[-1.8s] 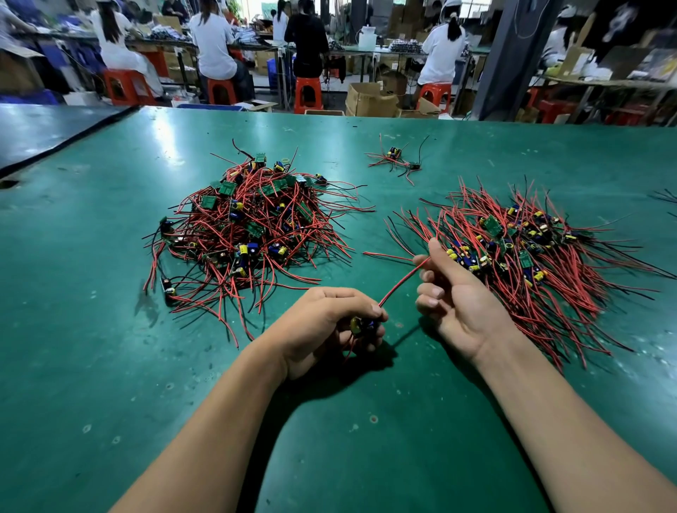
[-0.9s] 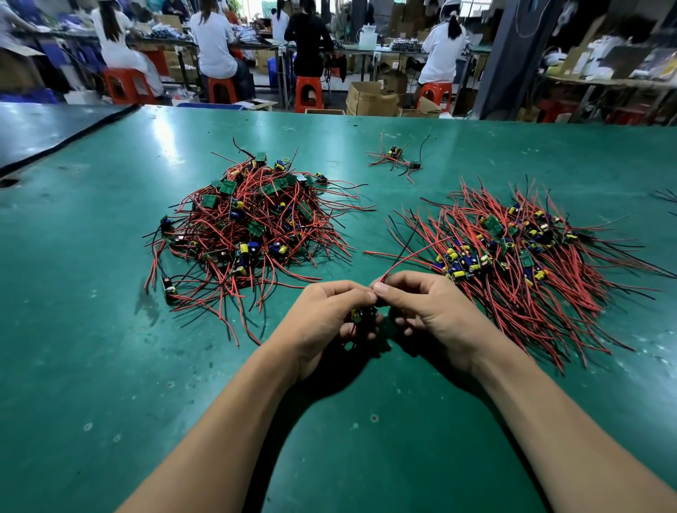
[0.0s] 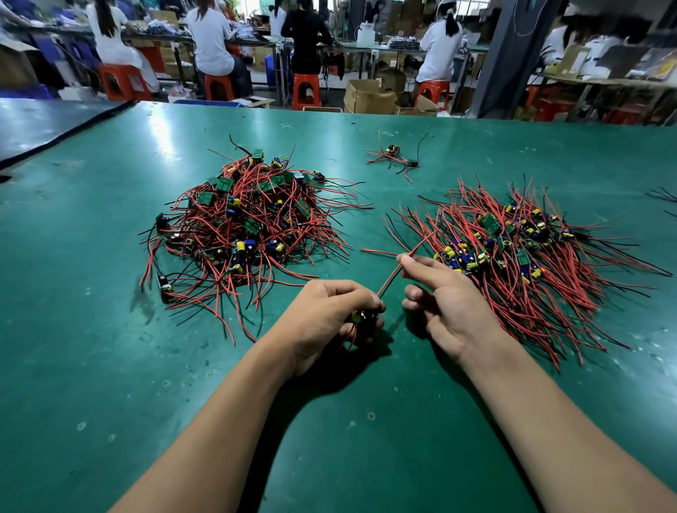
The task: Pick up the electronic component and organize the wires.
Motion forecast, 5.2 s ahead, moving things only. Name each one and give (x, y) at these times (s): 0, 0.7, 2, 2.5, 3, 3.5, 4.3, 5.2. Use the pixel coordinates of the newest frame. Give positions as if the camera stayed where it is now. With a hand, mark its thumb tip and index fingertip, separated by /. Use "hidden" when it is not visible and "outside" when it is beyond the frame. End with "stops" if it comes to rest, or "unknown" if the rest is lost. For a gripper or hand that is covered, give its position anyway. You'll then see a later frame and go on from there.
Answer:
small circuit board with red and black wires: (364, 319) (370, 326) (358, 285) (355, 262) (374, 281) (380, 309) (379, 320) (376, 315)
left hand: (377, 304)/(383, 313) (383, 311)/(391, 321) (343, 262)/(362, 272) (359, 273)/(355, 250) (373, 266)/(391, 277) (388, 295)/(383, 289) (388, 303)/(395, 308) (385, 300)/(398, 309)
right hand: (398, 259)/(403, 260) (419, 249)/(423, 263) (443, 233)/(417, 255) (368, 273)/(367, 294) (381, 272)/(379, 287) (372, 272)/(373, 279) (377, 269)/(353, 282) (406, 264)/(393, 262)

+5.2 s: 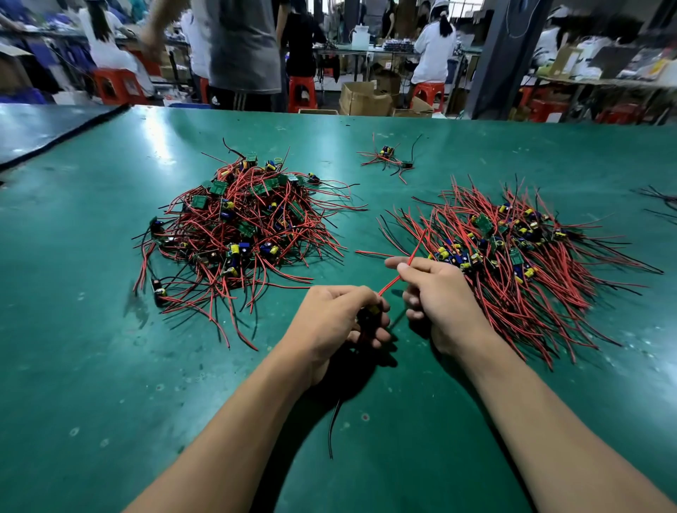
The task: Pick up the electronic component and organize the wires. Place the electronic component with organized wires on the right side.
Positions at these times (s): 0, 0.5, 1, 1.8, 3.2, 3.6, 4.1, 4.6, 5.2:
small circuit board with red and black wires: (369, 317) (365, 315) (362, 316) (349, 310) (365, 324) (353, 284) (444, 263) (429, 271) hidden
small circuit board with red and black wires: (270, 249) (270, 249) (270, 249) (270, 249) (270, 249) (270, 249) (270, 249) (265, 249) (354, 326)
left hand: (377, 303)/(390, 312) (375, 300)/(385, 310) (372, 303)/(382, 314) (358, 295)/(368, 303) (374, 311)/(384, 319) (334, 253)/(356, 262) (345, 278)/(351, 269) (281, 272)/(273, 253) (363, 288)/(369, 286)
right hand: (398, 267)/(386, 265) (415, 256)/(407, 251) (426, 249)/(410, 242) (420, 245)/(410, 241) (432, 250)/(438, 258) (375, 259)/(375, 265) (425, 259)/(436, 240) (371, 296)/(370, 294) (371, 301)/(380, 266)

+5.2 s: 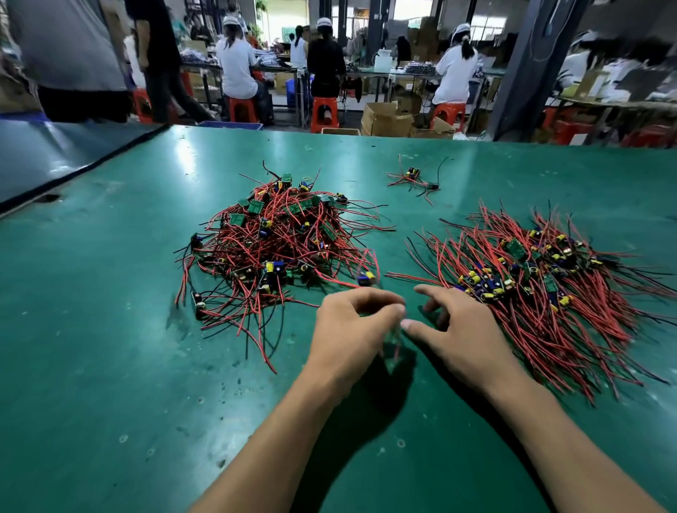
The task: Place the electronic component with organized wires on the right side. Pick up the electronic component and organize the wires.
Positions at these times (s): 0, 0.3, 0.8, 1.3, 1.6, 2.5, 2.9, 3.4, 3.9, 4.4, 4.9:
small circuit board with red and black wires: (391, 349) (416, 309) (418, 303) (420, 297) (410, 296) (410, 338) (413, 343) (411, 352) (403, 343) (399, 341) (397, 347)
small circuit board with red and black wires: (366, 278) (392, 303) hidden hidden hidden (395, 300) stops
left hand: (399, 310)/(405, 309) (447, 352)/(449, 346) (408, 301)/(409, 302) (409, 302)/(408, 301) (402, 295)/(401, 297) (420, 328)/(424, 324) (415, 325)/(419, 334) (423, 332)/(422, 342) (412, 322)/(416, 328) (415, 322)/(420, 331) (413, 328)/(418, 337)
right hand: (404, 323)/(413, 288) (399, 316)/(395, 290) (404, 288)/(377, 288) (411, 281)/(381, 288) (421, 278)/(410, 305) (413, 298)/(399, 306) (412, 300)/(403, 309) (454, 274)/(443, 283) (427, 288)/(410, 285) (423, 281)/(421, 291) (449, 273)/(452, 286)

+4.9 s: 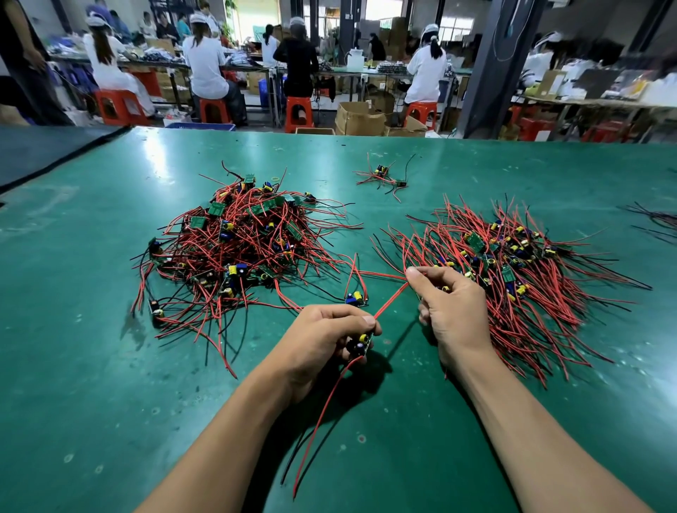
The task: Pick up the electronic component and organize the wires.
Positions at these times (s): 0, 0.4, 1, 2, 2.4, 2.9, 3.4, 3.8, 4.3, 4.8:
small circuit board with red and black wires: (359, 344) (355, 339) (356, 297) (385, 278) (372, 317) (370, 331) (370, 334) (371, 330) (377, 339) (371, 338)
left hand: (373, 324)/(378, 332) (367, 316)/(372, 323) (350, 296)/(349, 278) (357, 288)/(365, 288) (373, 304)/(378, 306) (374, 315)/(388, 321) (374, 319)/(388, 327) (374, 316)/(385, 328) (382, 323)/(393, 334) (376, 321)/(388, 332)
right hand: (410, 268)/(413, 280) (409, 267)/(412, 272) (355, 322)/(364, 317) (392, 269)/(386, 291) (369, 288)/(371, 297) (363, 306)/(353, 306) (365, 301)/(361, 305) (372, 284)/(380, 299) (426, 254)/(429, 272) (434, 250)/(423, 270)

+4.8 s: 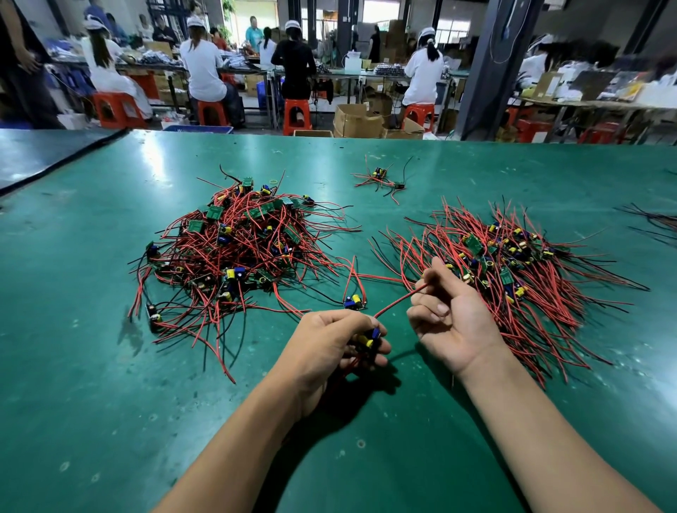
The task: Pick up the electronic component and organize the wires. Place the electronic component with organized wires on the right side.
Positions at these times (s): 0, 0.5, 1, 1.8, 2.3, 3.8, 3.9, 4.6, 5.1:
small circuit board with red and black wires: (369, 343) (371, 339) (372, 341) (408, 305) hidden hidden hidden hidden hidden
small circuit board with red and black wires: (353, 301) (353, 301) (353, 301) (354, 303) (359, 315) (365, 310) (370, 299) (369, 311) (373, 313)
left hand: (375, 325)/(387, 336) (375, 325)/(387, 335) (370, 309)/(385, 329) (351, 302)/(360, 297) (356, 318)/(358, 301) (328, 277)/(294, 277) (326, 270)/(307, 276) (375, 310)/(356, 317) (377, 325)/(374, 312)
right hand: (432, 254)/(421, 274) (380, 288)/(372, 300) (427, 255)/(403, 273) (413, 293)/(404, 285) (376, 314)/(374, 295) (364, 298)/(370, 285) (375, 290)/(380, 280) (371, 292)/(380, 287) (378, 282)/(381, 285)

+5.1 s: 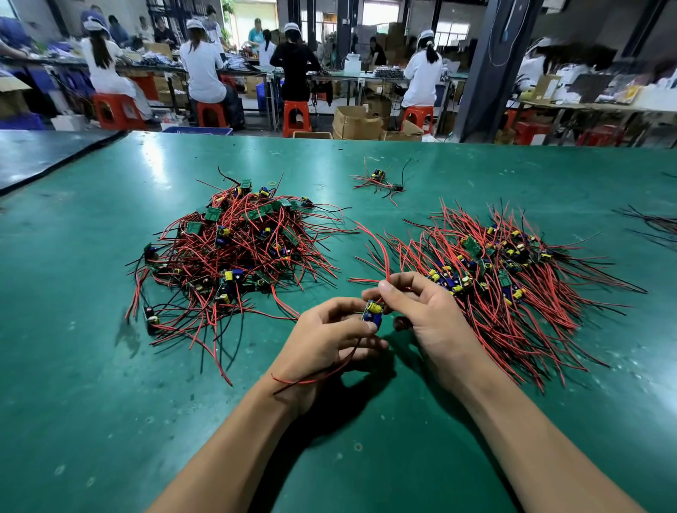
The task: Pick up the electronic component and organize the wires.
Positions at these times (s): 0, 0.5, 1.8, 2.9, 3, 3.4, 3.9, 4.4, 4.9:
small circuit board with red and black wires: (372, 314) (368, 339) (364, 349) (365, 357) (360, 363) (353, 334) (340, 304) (362, 280) (368, 314)
left hand: (376, 327)/(373, 314) (368, 321)/(382, 326) (376, 331)/(379, 339) (390, 337)/(383, 351) (390, 347)/(379, 361) (356, 297)/(372, 313) (340, 284)/(341, 276) (360, 301)/(356, 278) (367, 300)/(385, 311)
right hand: (377, 283)/(380, 287) (363, 310)/(356, 307) (399, 273)/(385, 293) (408, 287)/(399, 279) (426, 283)/(419, 274) (404, 287)/(396, 285) (345, 342)/(361, 328) (370, 285)/(370, 306) (364, 297)/(371, 312)

